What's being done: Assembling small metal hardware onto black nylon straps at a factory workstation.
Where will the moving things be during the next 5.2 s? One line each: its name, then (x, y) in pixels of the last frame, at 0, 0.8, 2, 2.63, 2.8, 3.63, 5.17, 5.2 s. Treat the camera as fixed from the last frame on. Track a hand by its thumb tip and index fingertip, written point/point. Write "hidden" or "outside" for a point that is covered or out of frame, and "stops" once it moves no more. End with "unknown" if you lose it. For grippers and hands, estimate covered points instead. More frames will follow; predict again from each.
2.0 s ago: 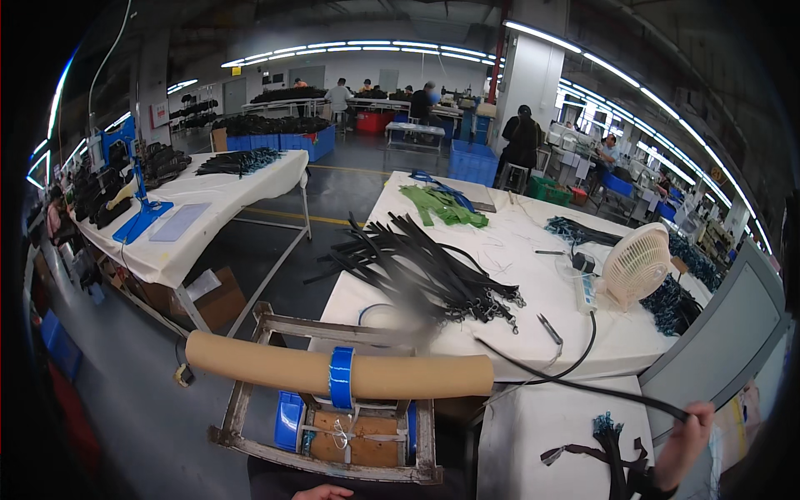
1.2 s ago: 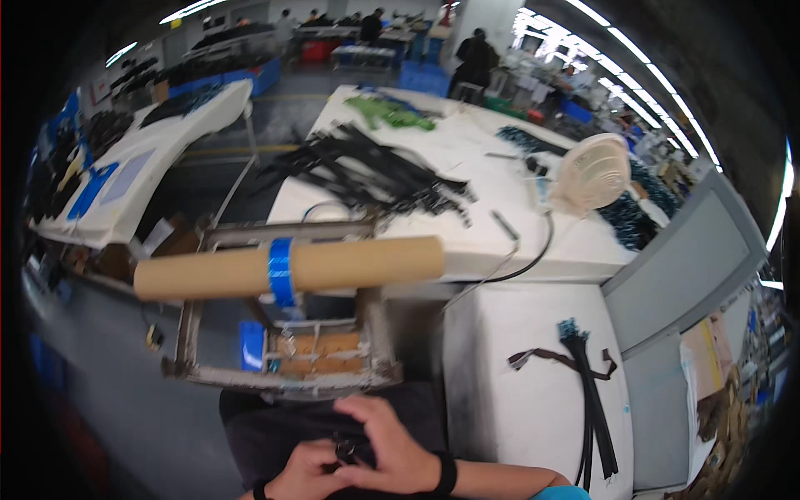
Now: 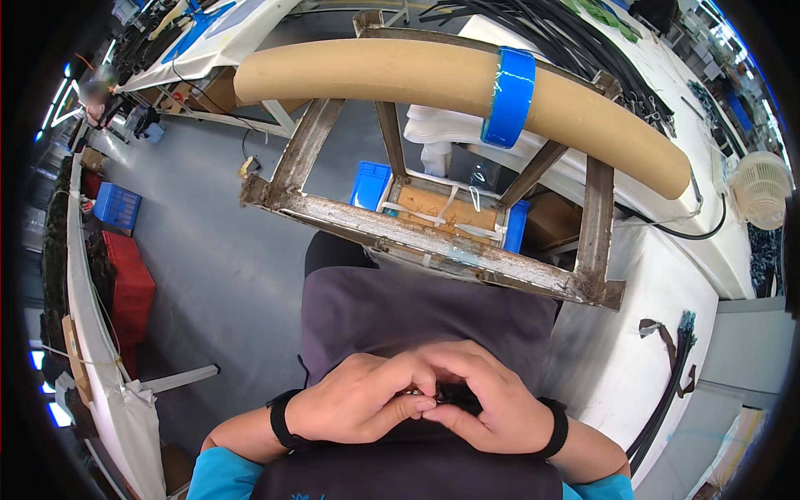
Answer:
black strap with metal clasp: (444, 396) (468, 385) (459, 334) (485, 314) (480, 324) (454, 368) (467, 382) (468, 380)
left hand: (429, 403)/(421, 389) (434, 366)/(432, 366) (420, 356)/(433, 343) (475, 338)/(460, 309) (478, 340)/(478, 337) (451, 349)/(459, 342) (436, 357)/(447, 355) (437, 357)/(448, 355)
right hand: (429, 419)/(425, 354) (460, 394)/(467, 371) (458, 347)/(464, 329) (475, 357)/(484, 344) (480, 361)/(488, 347) (457, 385)/(468, 358) (459, 397)/(468, 369) (460, 396)/(470, 367)

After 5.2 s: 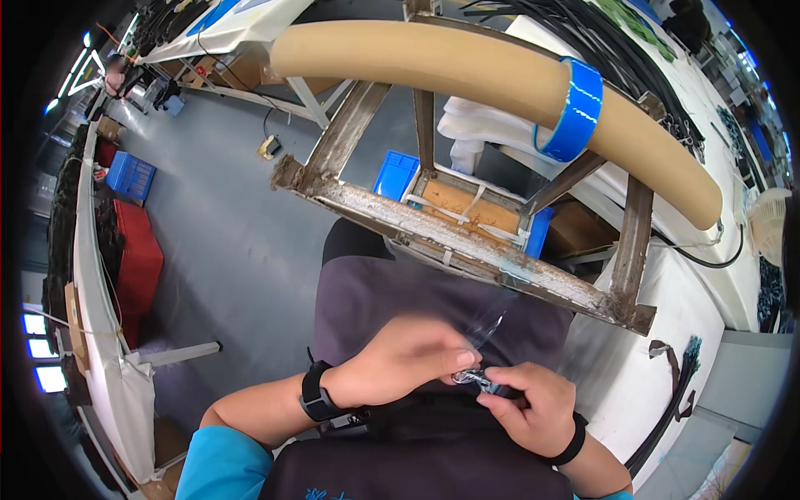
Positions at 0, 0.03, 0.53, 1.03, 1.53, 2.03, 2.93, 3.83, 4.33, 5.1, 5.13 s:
black strap with metal clasp: (490, 384) (492, 382) (480, 416) (485, 406) (481, 369) (476, 394) (479, 391) (505, 405) (489, 410) hidden hidden
metal thread snips: (721, 206) (721, 206) (721, 206) (721, 206) (721, 206) (721, 206) (721, 206) (733, 270) (468, 379) (704, 195) (702, 191)
blue tape roll: (572, 111) (572, 111) (574, 107) (575, 108) (574, 105) (571, 104) (545, 119) (574, 104) stops
left hand: (462, 357)/(472, 355) (463, 357)/(473, 355) (470, 376)/(473, 368) (460, 382)/(463, 372) (452, 373)/(448, 352) (447, 379)/(448, 357) (427, 363)/(428, 351) (453, 395)/(464, 375) (455, 405)/(454, 376) (454, 368)/(461, 364) (454, 367)/(460, 365)
right hand: (480, 398)/(493, 371) (481, 397)/(495, 370) (493, 423)/(487, 428) (480, 415)/(493, 402) (483, 383)/(484, 348) (468, 404)/(476, 386) (552, 391)/(537, 378) (727, 289)/(728, 274) (484, 388)/(485, 378) (706, 205)/(710, 203) (703, 200)/(708, 199)

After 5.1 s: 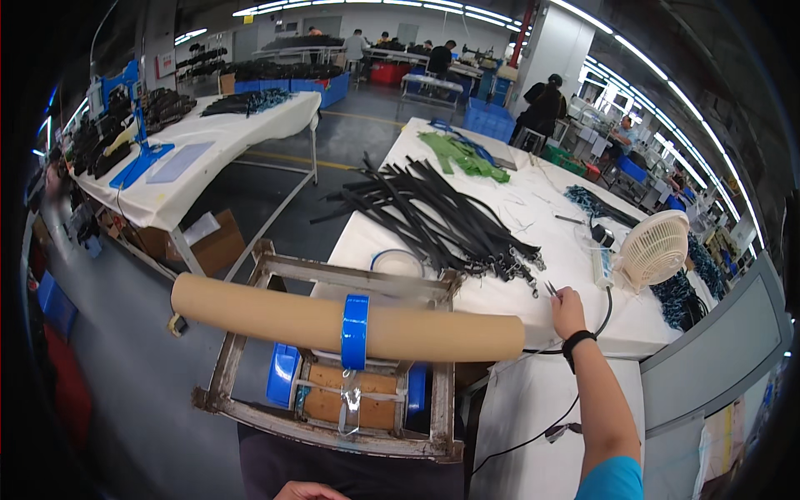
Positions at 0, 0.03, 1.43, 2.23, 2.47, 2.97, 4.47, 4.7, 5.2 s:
black strap with metal clasp: hidden hidden outside (604, 494) (604, 439) (605, 451) stops
left hand: outside outside outside/(387, 465) (365, 489)/(370, 465) (357, 487)/(362, 462) (352, 479)/(355, 460) outside/(403, 485) outside/(364, 497) outside
right hand: (554, 301)/(559, 296) (552, 297)/(557, 292) (616, 471)/(606, 454) (621, 430)/(628, 424) (597, 416)/(607, 410) (533, 363)/(533, 359) outside/(518, 469) outside/(379, 489) outside

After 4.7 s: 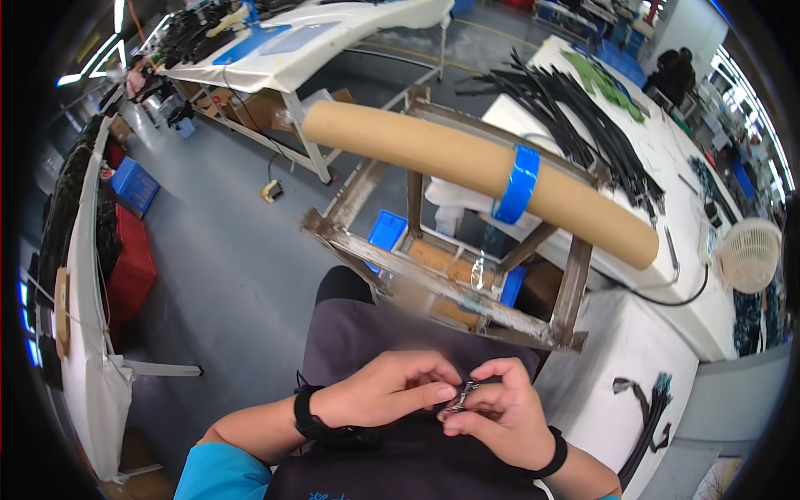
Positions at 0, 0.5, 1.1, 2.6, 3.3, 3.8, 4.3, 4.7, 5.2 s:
black strap with metal clasp: (460, 400) (455, 408) (456, 399) (451, 381) (450, 379) (447, 376) (446, 397) (439, 400) (451, 398)
left hand: (452, 391)/(459, 383) (435, 392)/(434, 387) (429, 388)/(429, 385) (433, 398)/(431, 384) (436, 401)/(435, 386) (431, 392)/(437, 389) (445, 381)/(442, 373) (444, 377)/(445, 371) (438, 397)/(442, 385)
right hand: (457, 417)/(479, 377) (466, 416)/(473, 407) (438, 412)/(453, 389) (453, 390)/(463, 366) (457, 384)/(460, 365) (454, 393)/(455, 374) (442, 408)/(451, 392) (442, 414)/(449, 395) (452, 403)/(456, 402)

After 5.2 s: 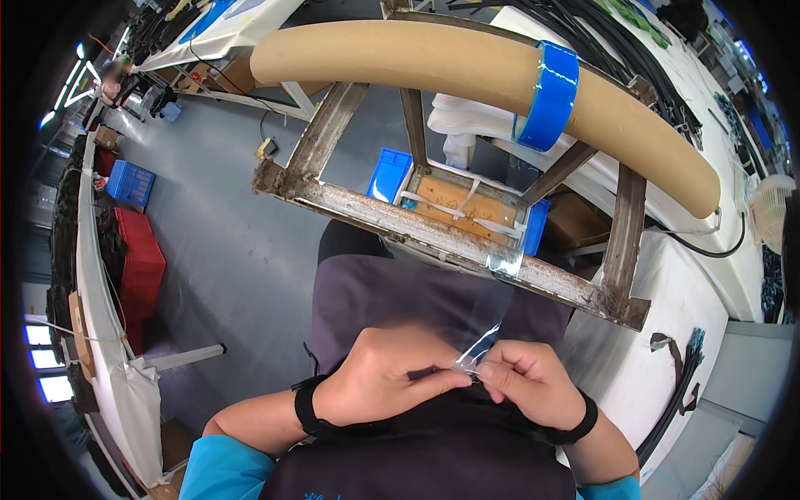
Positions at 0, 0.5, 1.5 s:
black strap with metal clasp: (475, 375) (478, 379) (490, 382)

